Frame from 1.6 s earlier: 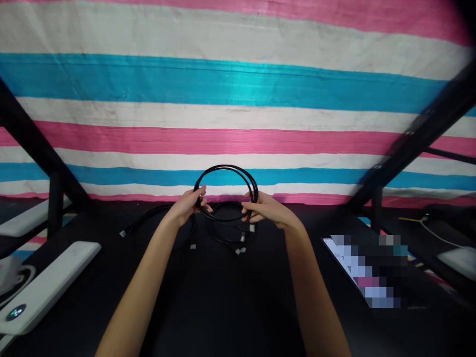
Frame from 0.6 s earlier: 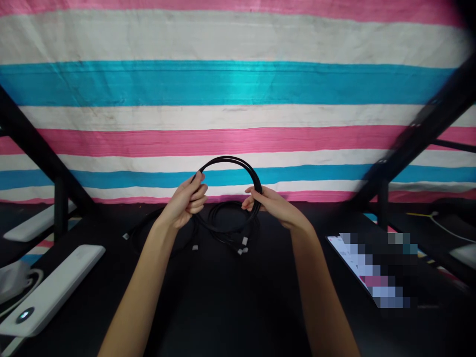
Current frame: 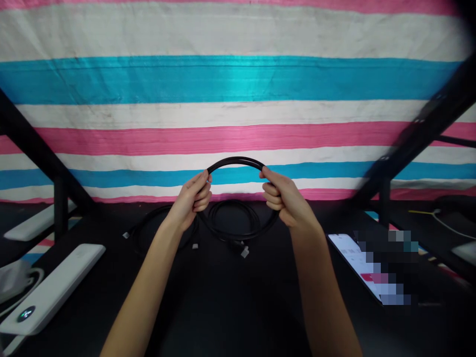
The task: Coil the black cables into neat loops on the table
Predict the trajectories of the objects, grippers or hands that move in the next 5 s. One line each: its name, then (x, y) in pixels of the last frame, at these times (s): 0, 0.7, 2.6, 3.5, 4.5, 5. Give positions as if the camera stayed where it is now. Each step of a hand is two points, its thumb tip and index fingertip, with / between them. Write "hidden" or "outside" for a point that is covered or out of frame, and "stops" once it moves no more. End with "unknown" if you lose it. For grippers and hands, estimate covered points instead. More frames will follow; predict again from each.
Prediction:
black cable: (238, 197) (250, 181) (240, 209) (224, 192) (232, 216) (231, 218)
left hand: (209, 171)/(211, 183) (233, 220)/(236, 211) (243, 255)/(222, 266) (201, 173)/(187, 192) (214, 214)/(214, 207) unknown
right hand: (262, 167)/(262, 179) (290, 156)/(287, 171) (263, 176)/(249, 176) (250, 185)/(248, 199) (246, 219)/(250, 226) (246, 223)/(250, 227)

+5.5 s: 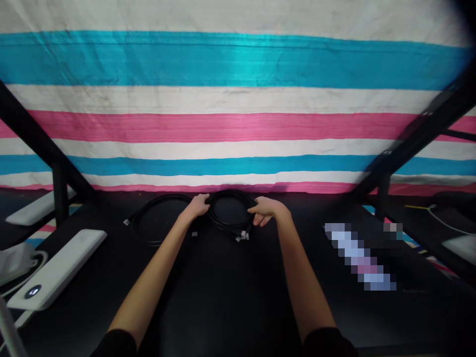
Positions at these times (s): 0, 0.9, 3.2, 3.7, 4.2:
black cable: (164, 219) (165, 219) (202, 177) (218, 184) (211, 185)
right hand: (247, 211)/(251, 210) (247, 195)/(244, 192) (370, 154)/(357, 157) (422, 162)/(417, 160) (398, 143)/(385, 152)

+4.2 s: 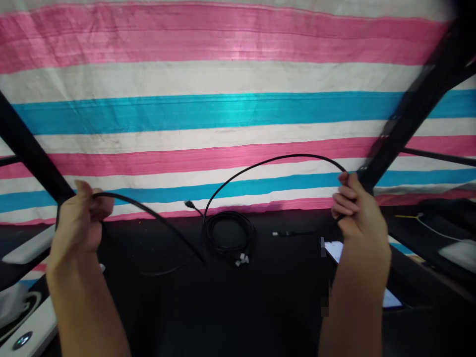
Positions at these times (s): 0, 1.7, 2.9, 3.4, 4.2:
black cable: (206, 213) (229, 190) (257, 191) (234, 203) (202, 222)
left hand: (88, 176)/(86, 210) (117, 177)/(124, 185) (128, 180)/(110, 209) (190, 199)/(190, 192) (201, 196)/(196, 199)
right hand: (351, 169)/(345, 176) (301, 173)/(296, 185) (421, 165)/(400, 172) (295, 168)/(282, 177) (244, 187)/(235, 203)

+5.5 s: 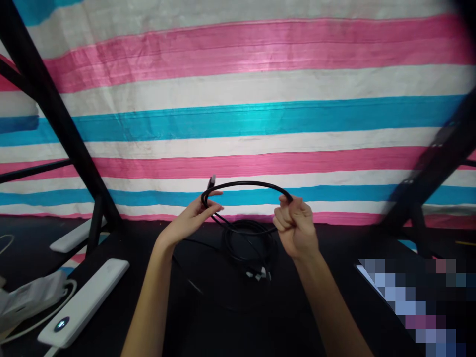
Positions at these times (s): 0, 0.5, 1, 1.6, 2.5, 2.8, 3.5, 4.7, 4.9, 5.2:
black cable: (238, 218) (229, 206) (199, 203) (246, 246) (234, 257) (226, 267) (237, 237) (250, 221) (248, 230) (251, 241)
left hand: (219, 205)/(222, 196) (187, 181)/(189, 201) (145, 170)/(156, 192) (224, 318)/(202, 294) (147, 216)/(177, 221) unknown
right hand: (298, 197)/(278, 201) (270, 193)/(245, 204) (232, 225)/(225, 230) (253, 198)/(238, 201) (270, 208)/(250, 205) (261, 208)/(243, 208) (247, 211)/(248, 200) (271, 214)/(270, 210) (269, 231)/(268, 223) (265, 231)/(268, 230)

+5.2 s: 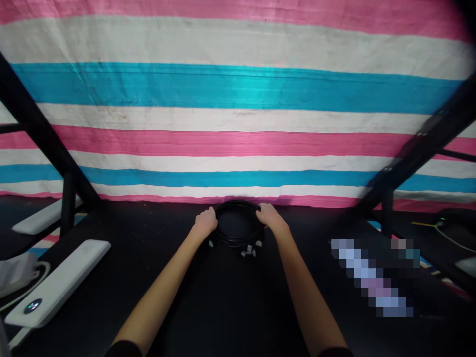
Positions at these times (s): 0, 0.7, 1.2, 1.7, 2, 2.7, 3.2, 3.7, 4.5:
black cable: (238, 227) (238, 227) (238, 227) (238, 227) (238, 227) (238, 227) (229, 226) (203, 234) (153, 231)
black cable: (238, 221) (225, 222) (224, 221) (224, 221) (224, 221) (224, 221) (223, 221) (198, 227) (157, 223)
black cable: (238, 230) (238, 230) (238, 230) (238, 230) (238, 230) (238, 230) (229, 230) (203, 238) (153, 235)
left hand: (219, 215)/(214, 213) (209, 212)/(202, 210) (198, 211)/(194, 209) (198, 215)/(195, 211) (189, 223)/(190, 225) (190, 240)/(192, 235) (244, 251)/(238, 237) (201, 261)/(202, 247) (167, 247)/(163, 239)
right hand: (252, 212)/(255, 212) (243, 207)/(249, 218) (262, 212)/(261, 220) (256, 216)/(260, 216) (256, 220)/(257, 223) (263, 232)/(257, 226) (262, 233)/(258, 226) stops

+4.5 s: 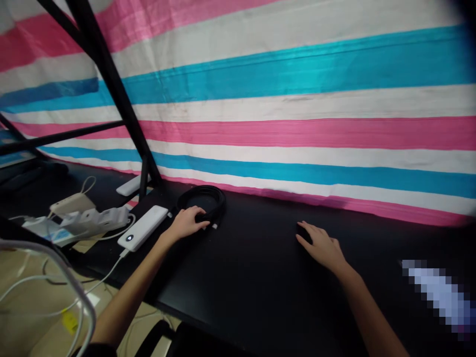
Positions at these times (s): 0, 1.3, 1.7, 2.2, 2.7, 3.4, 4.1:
black cable: (201, 202) hidden (183, 159) (263, 198) (275, 212) (268, 214) (267, 222)
right hand: (299, 233)/(298, 224) (296, 234)/(296, 222) (295, 233)/(295, 222) (286, 240)/(280, 217) (320, 212)/(305, 210) (320, 216)/(294, 218) (316, 220)/(300, 223)

